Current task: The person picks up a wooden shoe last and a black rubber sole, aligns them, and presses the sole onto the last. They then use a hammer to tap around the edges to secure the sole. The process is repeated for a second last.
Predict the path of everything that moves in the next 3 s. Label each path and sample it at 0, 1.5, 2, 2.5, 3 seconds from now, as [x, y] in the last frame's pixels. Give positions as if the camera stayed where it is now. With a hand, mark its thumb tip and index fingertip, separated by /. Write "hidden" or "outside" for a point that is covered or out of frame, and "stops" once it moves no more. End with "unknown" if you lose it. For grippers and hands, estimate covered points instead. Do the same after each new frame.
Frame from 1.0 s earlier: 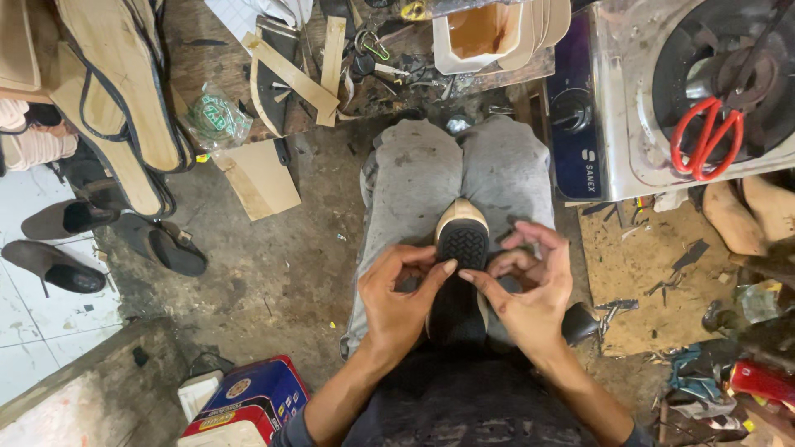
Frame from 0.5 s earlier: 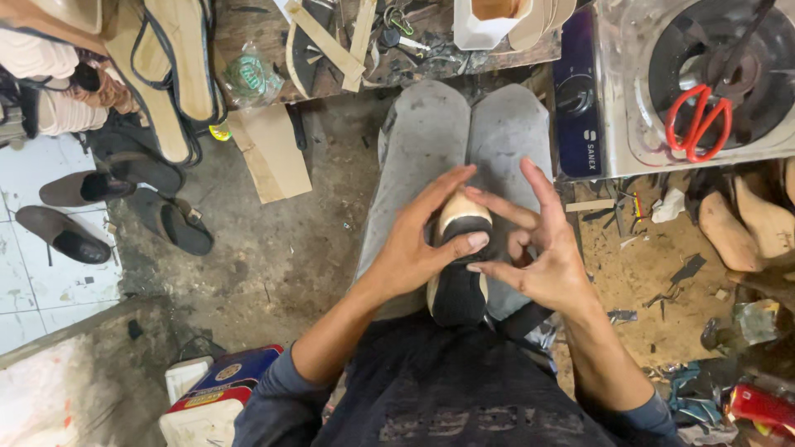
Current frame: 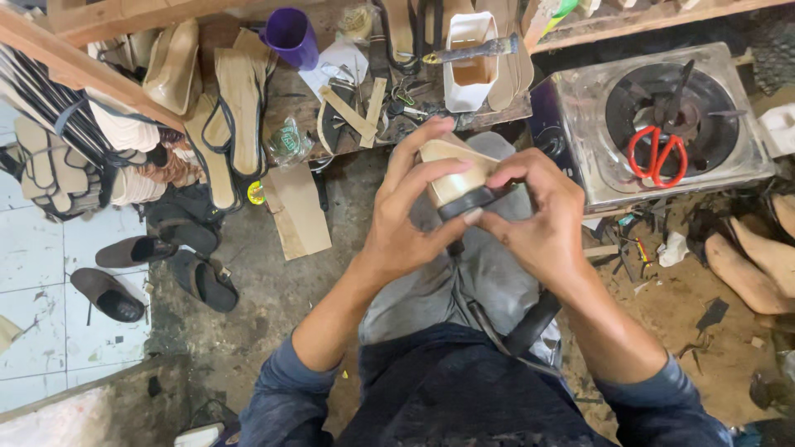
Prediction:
wooden shoe last with cream upper and black rubber sole: [460, 184] [432, 199] [434, 189] [442, 189] [441, 195]
left hand: [479, 214]/[465, 159] [418, 227]/[402, 197] [413, 227]/[398, 199] [444, 216]/[431, 185] [477, 214]/[473, 171]
right hand: [475, 210]/[497, 180] [433, 227]/[444, 211] [461, 211]/[460, 189] [465, 210]/[472, 197] [493, 206]/[497, 194]

